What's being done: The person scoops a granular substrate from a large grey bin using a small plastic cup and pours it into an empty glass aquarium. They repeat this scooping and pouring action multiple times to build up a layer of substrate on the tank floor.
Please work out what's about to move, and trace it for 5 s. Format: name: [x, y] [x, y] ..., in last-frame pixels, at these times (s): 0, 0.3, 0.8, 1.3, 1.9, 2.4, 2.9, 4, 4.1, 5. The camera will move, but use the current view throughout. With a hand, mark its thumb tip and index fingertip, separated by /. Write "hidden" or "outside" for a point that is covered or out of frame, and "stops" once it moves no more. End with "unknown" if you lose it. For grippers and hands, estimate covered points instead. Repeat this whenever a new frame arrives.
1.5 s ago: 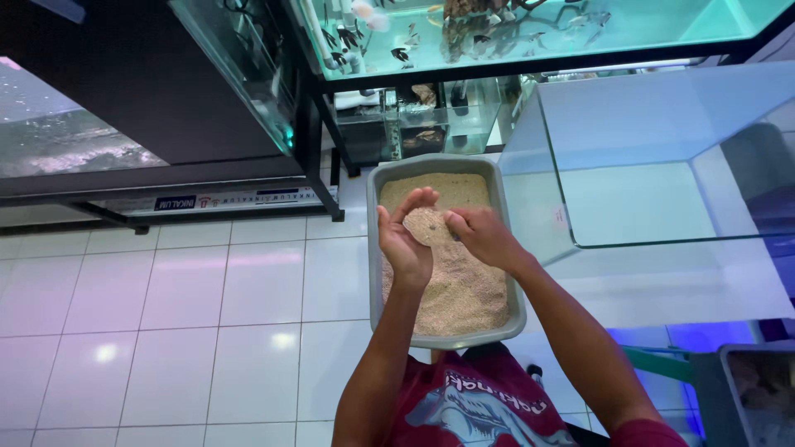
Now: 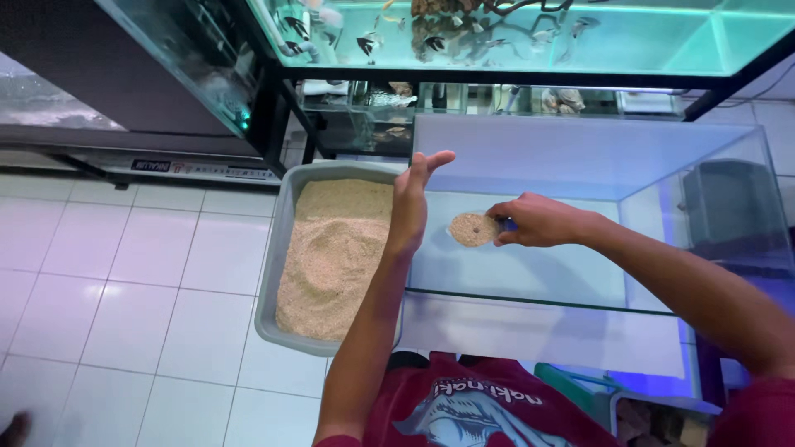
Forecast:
clear plastic scoop with blue handle: [476, 228] [467, 211] [459, 191] [462, 187] [457, 182] [469, 196] [488, 192] [502, 186] [501, 193] [493, 184]
left hand: [416, 150]/[451, 149] [420, 152]/[451, 151] [426, 152]/[449, 152] [439, 154]/[455, 154] [448, 158]/[463, 155] [450, 152]/[468, 150] [460, 157]/[477, 157] [469, 162]/[483, 166] [472, 161]/[484, 166] [473, 173]/[477, 162]
right hand: [493, 244]/[497, 228] [488, 224]/[485, 208] [475, 207]/[478, 188] [481, 203]/[483, 187] [465, 201]/[471, 183] [481, 211]/[490, 196] [497, 213]/[515, 201] [518, 203]/[539, 203] [516, 209]/[539, 209] [513, 201]/[502, 172]

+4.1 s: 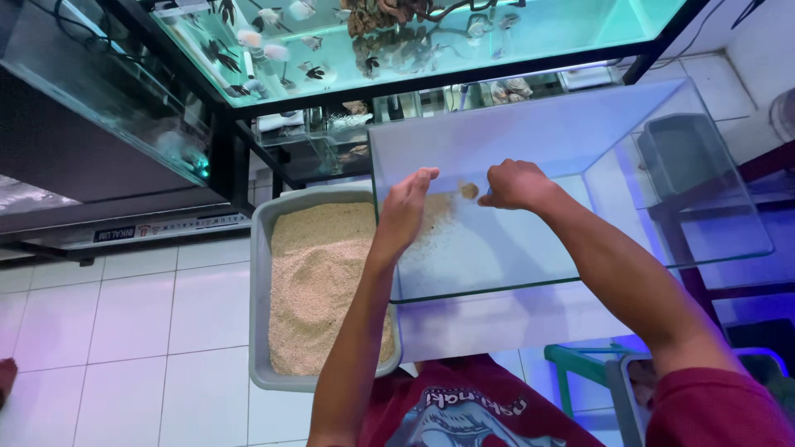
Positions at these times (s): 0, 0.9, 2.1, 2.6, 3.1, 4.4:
clear plastic scoop with blue handle: [465, 190] [453, 183] [323, 241] [336, 278] [304, 287] [445, 177]
left hand: [426, 166]/[440, 168] [430, 178]/[432, 166] [296, 321]/[278, 306] [299, 330]/[289, 312] [259, 322]/[260, 301] [384, 136]/[411, 136]
right hand: [482, 203]/[504, 198] [476, 196]/[460, 170] [354, 253]/[335, 240] [350, 294]/[344, 284] [318, 291]/[316, 283] [469, 181]/[463, 168]

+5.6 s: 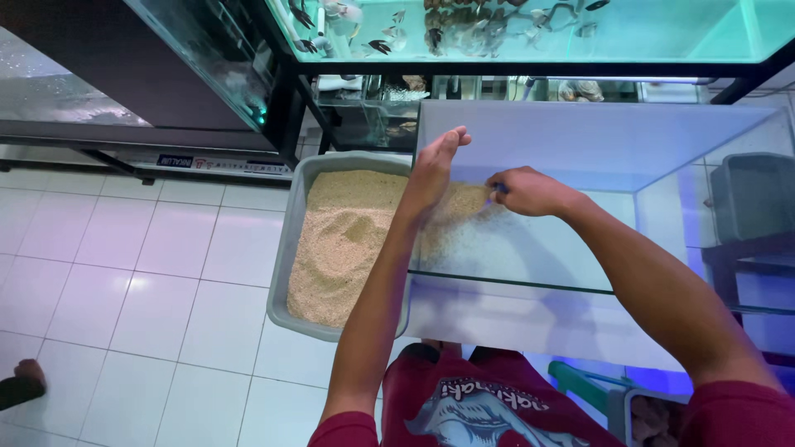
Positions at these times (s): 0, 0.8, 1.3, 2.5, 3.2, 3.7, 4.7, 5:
clear plastic scoop with blue handle: [471, 196] [508, 172] [535, 166] [479, 208] [467, 198] [475, 175] [359, 201] [355, 222]
left hand: [455, 132]/[466, 128] [476, 144]/[482, 142] [482, 147]/[485, 147] [480, 147]/[487, 145] [469, 141]/[476, 133] [457, 131]/[474, 122] [298, 250]/[304, 241] [296, 265]/[299, 253]
right hand: [490, 194]/[489, 189] [528, 172]/[530, 169] [560, 165]/[563, 165] [495, 210]/[502, 210] [482, 213]/[468, 194] [496, 173]/[486, 160] [377, 222]/[373, 201] [370, 244]/[368, 231]

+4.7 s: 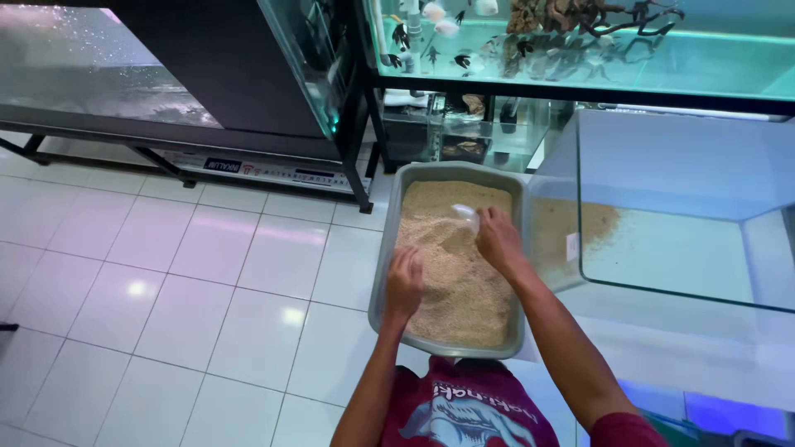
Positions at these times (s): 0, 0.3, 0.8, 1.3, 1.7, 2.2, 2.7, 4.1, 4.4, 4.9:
clear plastic scoop with blue handle: [465, 214] [447, 236] [445, 262] [455, 233] [505, 178] [679, 187] [617, 234] [603, 250] [594, 254] [593, 250]
left hand: [419, 258]/[418, 249] [408, 274]/[406, 262] [405, 269]/[409, 259] [389, 219]/[420, 204] [463, 149]/[498, 134] [611, 121]/[646, 123] [637, 143]/[646, 152] [651, 164]/[648, 180] [653, 166]/[647, 187] [655, 168]/[650, 192]
right hand: [483, 236]/[479, 214] [463, 259]/[460, 245] [465, 267]/[457, 270] [486, 241]/[466, 233] [548, 192]/[522, 183] [731, 193]/[700, 200] [644, 225]/[626, 235] [622, 237]/[620, 249] [614, 239]/[615, 251] [613, 240]/[615, 250]

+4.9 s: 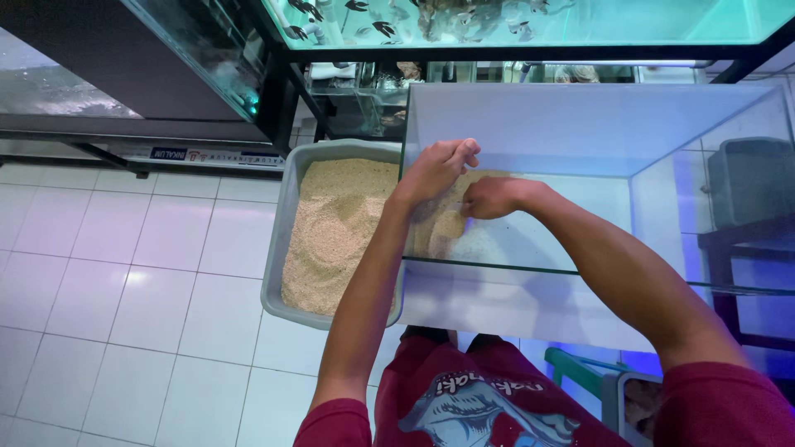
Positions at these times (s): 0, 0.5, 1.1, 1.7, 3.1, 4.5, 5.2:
clear plastic scoop with blue handle: [451, 222] [442, 225] [454, 209] [466, 174] [381, 179] [341, 253] [306, 209]
left hand: [474, 140]/[482, 163] [473, 137]/[484, 158] [475, 139]/[484, 160] [462, 125]/[466, 115] [305, 161]/[346, 144] [287, 263]/[292, 248] [234, 195]/[268, 171]
right hand: [463, 212]/[476, 220] [449, 216]/[466, 224] [461, 200]/[481, 207] [471, 182]/[469, 163] [401, 208]/[391, 168] [360, 255]/[357, 255] [335, 218]/[319, 204]

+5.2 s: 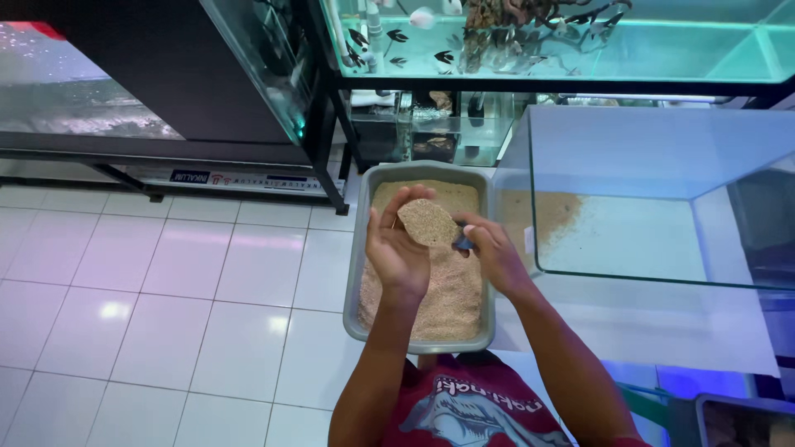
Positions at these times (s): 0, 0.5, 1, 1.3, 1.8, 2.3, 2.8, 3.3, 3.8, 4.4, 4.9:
clear plastic scoop with blue handle: [431, 223] [546, 170] [604, 178] [564, 195] [540, 204] [535, 197] [553, 180] [568, 170] [578, 179] [589, 180] [578, 169]
left hand: [372, 207]/[405, 184] [494, 136]/[532, 122] [538, 124]/[559, 122] [560, 136]/[574, 135] [556, 135]/[569, 132] [557, 135]/[571, 132] [570, 137]/[581, 135] [585, 142]/[589, 142] [589, 142]/[591, 141] [595, 147]/[593, 145] [595, 151]/[590, 147]
right hand: [465, 232]/[441, 219] [589, 178]/[557, 165] [643, 170]/[615, 179] [591, 180]/[573, 191] [561, 193]/[551, 200] [555, 190]/[547, 194] [572, 177]/[566, 180] [589, 168]/[589, 179] [598, 175]/[606, 187] [604, 177]/[623, 188] [592, 181]/[591, 159]

